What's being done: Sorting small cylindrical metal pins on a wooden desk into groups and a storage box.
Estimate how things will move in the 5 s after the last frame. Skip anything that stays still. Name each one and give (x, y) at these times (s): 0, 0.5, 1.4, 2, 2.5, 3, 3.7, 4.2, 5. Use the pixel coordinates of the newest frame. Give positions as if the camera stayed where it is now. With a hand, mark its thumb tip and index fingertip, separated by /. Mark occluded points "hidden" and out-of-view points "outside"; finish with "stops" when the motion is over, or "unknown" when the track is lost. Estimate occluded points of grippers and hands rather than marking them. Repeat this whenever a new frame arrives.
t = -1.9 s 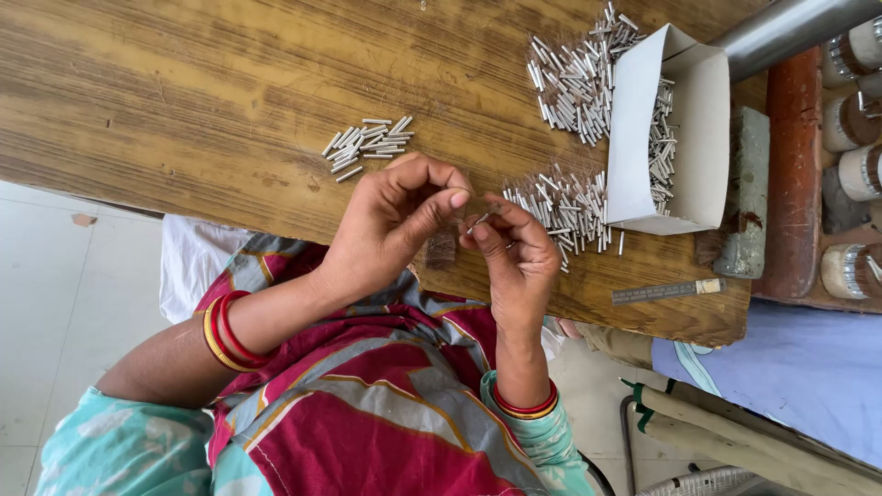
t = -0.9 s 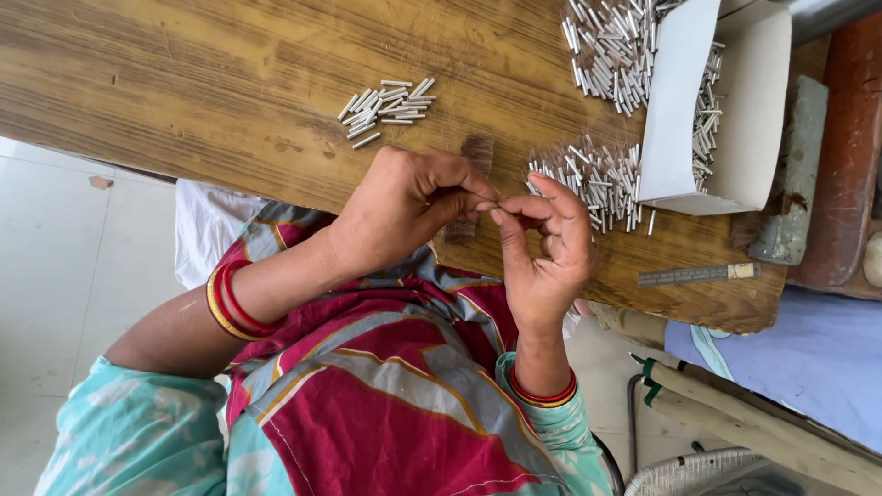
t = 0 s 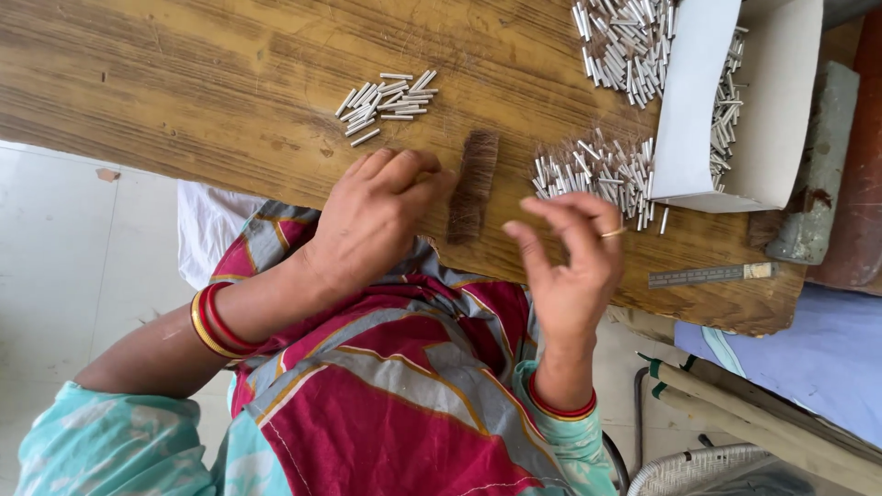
tuft of brown bristles: hidden hidden hidden hidden hidden (483, 199) (502, 198) (499, 187) (511, 198)
left hand: (417, 210)/(452, 174) (439, 258)/(473, 199) (429, 190)/(447, 116) (454, 214)/(462, 206) (464, 224)/(478, 201) (461, 224)/(479, 196) (482, 197)/(492, 205) (482, 184)/(493, 196) (447, 120)/(451, 110)
right hand: (510, 222)/(531, 200) (530, 205)/(525, 186) (606, 214)/(585, 133) (480, 215)/(486, 184) (485, 215)/(488, 198) (484, 212)/(488, 197) (501, 205)/(508, 195) (505, 195)/(504, 187) (515, 200)/(516, 194)

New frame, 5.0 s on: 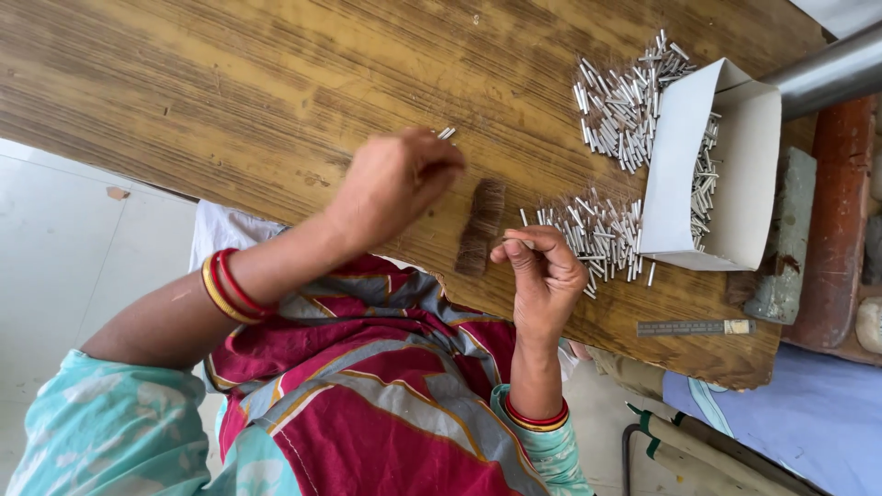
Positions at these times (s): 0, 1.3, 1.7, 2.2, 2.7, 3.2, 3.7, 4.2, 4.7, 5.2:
small silver metal tube: hidden (494, 228) (503, 233) (495, 232) (499, 233) (508, 229) (502, 248) (513, 242) hidden hidden
left hand: (453, 171)/(457, 163) (488, 241)/(505, 221) (481, 248)/(519, 188) (473, 249)/(516, 191) (472, 251)/(518, 191) (476, 230)/(508, 184) (487, 247)/(496, 237) (470, 252)/(534, 211) (460, 234)/(469, 161) (472, 238)/(481, 212)
right hand: (511, 243)/(511, 237) (523, 232)/(520, 231) (518, 233)/(515, 228) (502, 237)/(506, 226) (515, 236)/(514, 227) (510, 241)/(512, 227) (501, 248)/(529, 235) (518, 245)/(547, 235) (610, 250)/(599, 186) (499, 237)/(508, 211)

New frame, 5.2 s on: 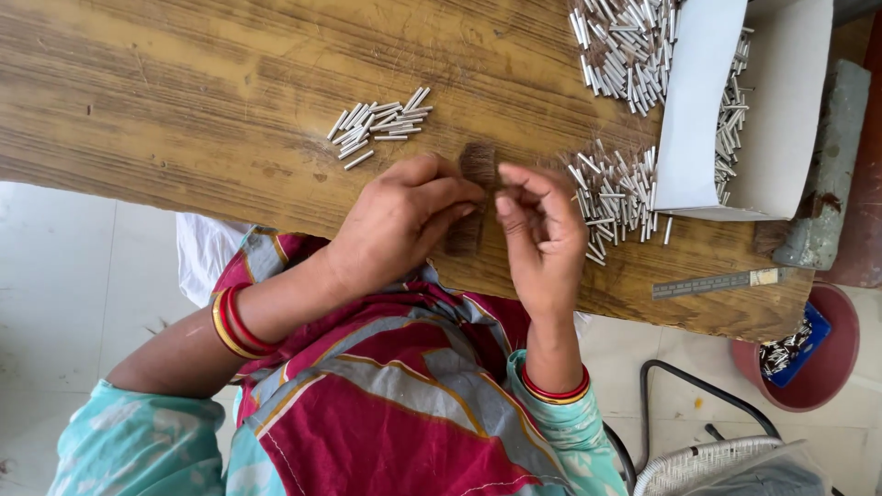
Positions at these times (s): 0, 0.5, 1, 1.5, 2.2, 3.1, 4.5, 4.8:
small silver metal tube: hidden hidden hidden hidden hidden hidden (474, 140) (505, 181)
tuft of brown bristles: hidden hidden hidden (485, 200) (501, 200) (512, 194) (535, 177) (529, 178)
left hand: (467, 205)/(477, 174) (455, 217)/(462, 206) (467, 223)/(476, 199) (469, 223)/(479, 196) (481, 203)/(494, 209) (477, 187)/(487, 195) (462, 155)/(474, 134) (476, 189)/(495, 186)
right hand: (499, 201)/(509, 171) (482, 215)/(488, 189) (484, 213)/(488, 198) (483, 213)/(487, 195) (503, 205)/(509, 196) (518, 210)/(535, 170) (529, 182)/(530, 177) (529, 186)/(531, 176)

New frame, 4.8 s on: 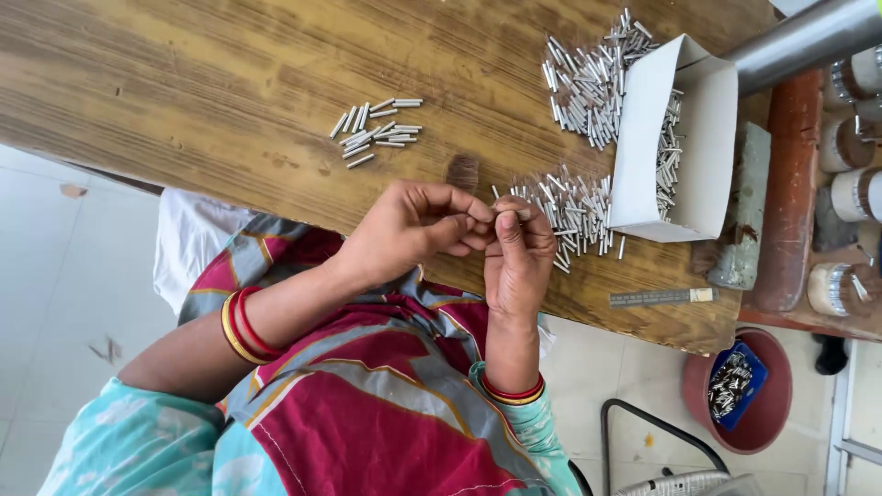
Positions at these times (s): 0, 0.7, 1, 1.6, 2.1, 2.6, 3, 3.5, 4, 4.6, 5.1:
small silver metal tube: (492, 214) (477, 218) (474, 218) (484, 223) (476, 207) (483, 232) (491, 226) hidden hidden hidden hidden
left hand: (468, 219)/(483, 218) (447, 235)/(486, 170) (447, 234)/(485, 172) (440, 245)/(489, 180) (466, 236)/(485, 168) (462, 233)/(475, 222) (447, 238)/(509, 191) (474, 252)/(472, 168) (446, 199)/(459, 148) (445, 227)/(449, 217) (455, 234)/(467, 209)
right hand: (510, 220)/(512, 212) (494, 221)/(497, 210) (489, 220)/(489, 212) (474, 225)/(480, 216) (482, 224)/(482, 214) (479, 235)/(502, 222) (494, 229)/(520, 218) (573, 216)/(597, 193) (531, 203)/(533, 150) (469, 223)/(475, 201) (471, 227)/(474, 209)

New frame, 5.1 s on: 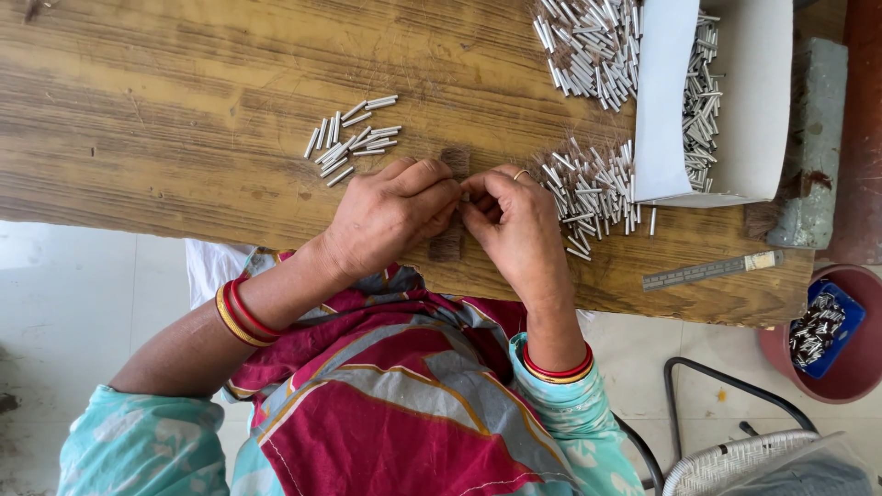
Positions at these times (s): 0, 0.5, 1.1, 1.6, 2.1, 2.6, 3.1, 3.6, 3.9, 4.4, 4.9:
small silver metal tube: hidden hidden hidden hidden hidden hidden (488, 183) (479, 188) (475, 189) stops
tuft of brown bristles: (462, 194) (465, 192) (476, 188) (485, 182) (488, 196) (524, 181) (509, 184) (504, 181) (495, 184) (485, 189) hidden
left hand: (447, 219)/(456, 192) (441, 189)/(450, 191) (450, 189)/(469, 194) (450, 181)/(464, 186) (449, 183)/(453, 180) (369, 88)/(374, 76) (471, 184)/(485, 189) (454, 207)/(485, 137) (455, 207)/(477, 138) (442, 222)/(477, 149) (442, 222)/(477, 149)
right hand: (467, 208)/(467, 189) (465, 210)/(472, 161) (481, 190)/(480, 182) (552, 181)/(553, 168) (482, 197)/(485, 190) (521, 186)/(518, 179) (504, 190)/(507, 181) (503, 184)/(500, 177) (495, 186)/(494, 178) (481, 193)/(484, 181) (489, 191)/(489, 175)

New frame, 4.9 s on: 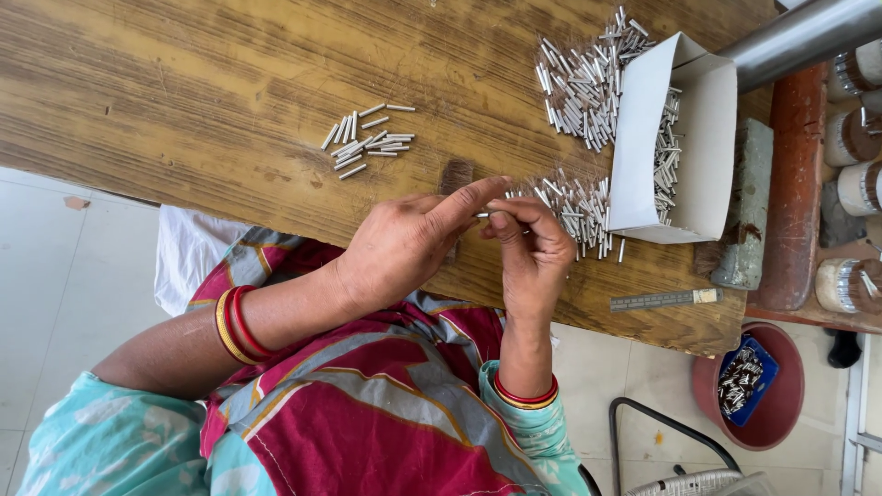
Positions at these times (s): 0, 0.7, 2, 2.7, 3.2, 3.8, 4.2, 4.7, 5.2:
tuft of brown bristles: hidden hidden hidden hidden hidden hidden hidden (462, 220) (485, 220)
left hand: (453, 239)/(496, 176) (465, 228)/(487, 207) (431, 251)/(447, 182) (371, 188)/(416, 141) (382, 187)/(428, 135) (438, 230)/(445, 222) (449, 238)/(454, 219) (450, 236)/(462, 211) (466, 218)/(472, 226)
right hand: (497, 216)/(497, 203) (484, 228)/(500, 209) (441, 233)/(467, 173) (548, 212)/(537, 158) (568, 221)/(536, 158) (466, 226)/(468, 202) (467, 231)/(469, 215) (465, 229)/(470, 213) (474, 233)/(482, 193)

